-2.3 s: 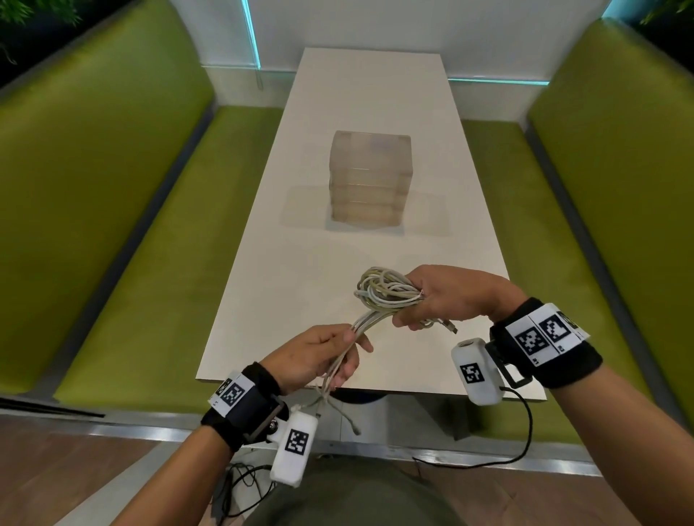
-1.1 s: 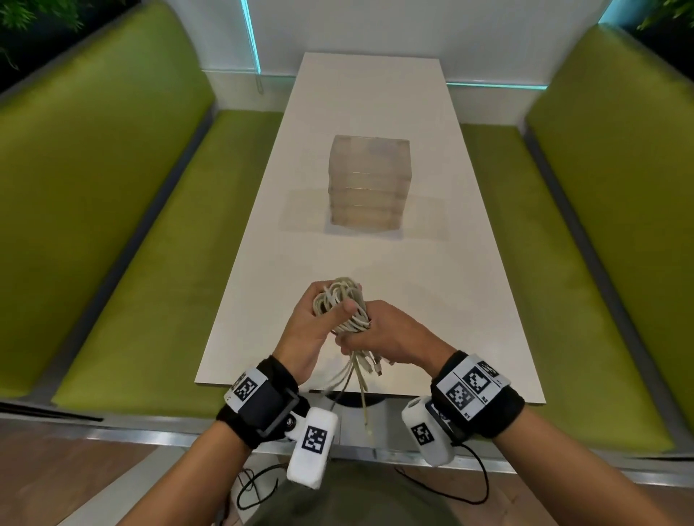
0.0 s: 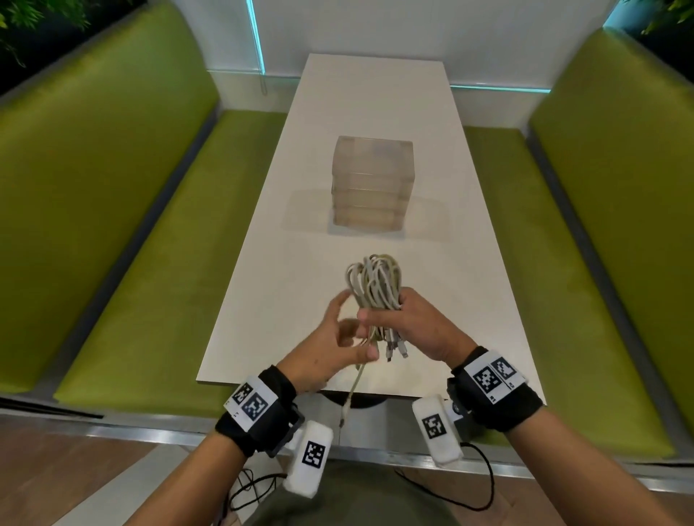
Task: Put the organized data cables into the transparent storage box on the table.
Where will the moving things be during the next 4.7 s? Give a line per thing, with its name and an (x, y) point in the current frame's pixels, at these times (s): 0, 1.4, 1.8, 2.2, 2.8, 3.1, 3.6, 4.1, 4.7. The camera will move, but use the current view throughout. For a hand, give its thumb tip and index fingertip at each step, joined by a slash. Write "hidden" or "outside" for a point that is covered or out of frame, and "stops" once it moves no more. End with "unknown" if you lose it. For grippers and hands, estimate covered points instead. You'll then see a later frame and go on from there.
bundle of white data cables: (376, 295) (383, 320) (356, 326) (350, 334) (309, 279) (305, 243) (315, 240) (321, 281) (316, 285)
transparent storage box with drawers: (372, 182) (372, 182) (372, 182) (372, 182) (372, 182) (371, 174) (387, 202) (369, 245) (372, 247)
clear drawer with yellow handle: hidden hidden hidden hidden hidden hidden (362, 243) (366, 298) (367, 301)
left hand: (385, 349)/(360, 292) (323, 275)/(319, 277) (382, 312)/(374, 275) (368, 304)/(360, 299) (323, 258)/(319, 255) (320, 229)/(318, 224) (329, 238)/(337, 211) (334, 284)/(354, 249) (331, 286)/(351, 251)
right hand: (357, 315)/(355, 319) (367, 352)/(376, 348) (340, 357)/(336, 348) (337, 352)/(322, 345) (358, 216)/(361, 197) (360, 193)/(362, 168) (378, 224)/(382, 205) (402, 271)/(387, 247) (371, 329)/(366, 309)

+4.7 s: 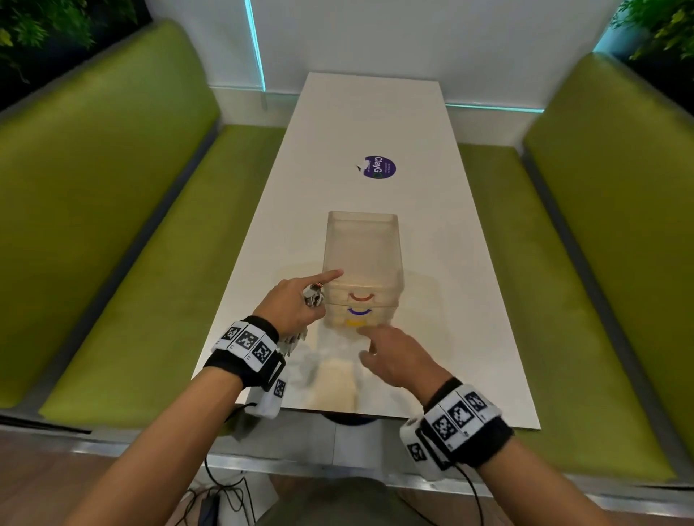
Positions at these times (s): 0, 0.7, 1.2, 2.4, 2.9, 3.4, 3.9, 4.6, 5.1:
bundle of white data cables: (308, 304) (304, 313) (306, 317) (344, 342) (346, 353) (349, 346) (354, 342) (348, 348) (341, 348)
clear drawer with yellow handle: (359, 320) (353, 346) (352, 366) (344, 364) stops
left hand: (323, 304)/(343, 270) (325, 305)/(343, 268) (326, 310)/(344, 268) (342, 288)/(351, 274) (341, 283)/(350, 271) (340, 283)/(351, 270) (336, 284)/(350, 272) stops
right hand: (362, 349)/(358, 327) (360, 366)/(352, 350) (357, 398)/(345, 384) (356, 347)/(361, 347) (332, 330)/(370, 334) (331, 422)/(349, 346) (340, 396)/(342, 368) (372, 376)/(359, 370) (344, 375)/(335, 347)

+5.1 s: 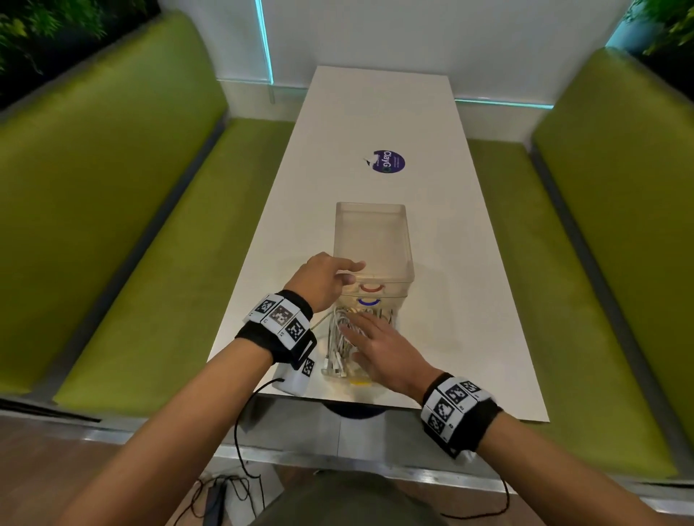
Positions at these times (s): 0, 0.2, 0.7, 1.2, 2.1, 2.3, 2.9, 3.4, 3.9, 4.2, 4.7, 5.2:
bundle of white data cables: (352, 338) (359, 333) (359, 333) (369, 332) (370, 334) (367, 334) (355, 332) (356, 326) (359, 318) (358, 318) (357, 312) hidden
clear drawer with yellow handle: (361, 350) (361, 350) (361, 350) (368, 346) (370, 346) (367, 347) (359, 342) (361, 334) (365, 324) (364, 324) (365, 316) (367, 309)
right hand: (356, 365)/(347, 337) (341, 359)/(344, 338) (356, 346)/(340, 319) (343, 369)/(339, 354) (345, 377)/(350, 351) (342, 386)/(343, 334) (347, 396)/(357, 326) (377, 363)/(363, 324) (394, 362)/(375, 343) (390, 369)/(379, 332) (395, 338)/(387, 329) (376, 341)/(363, 332)

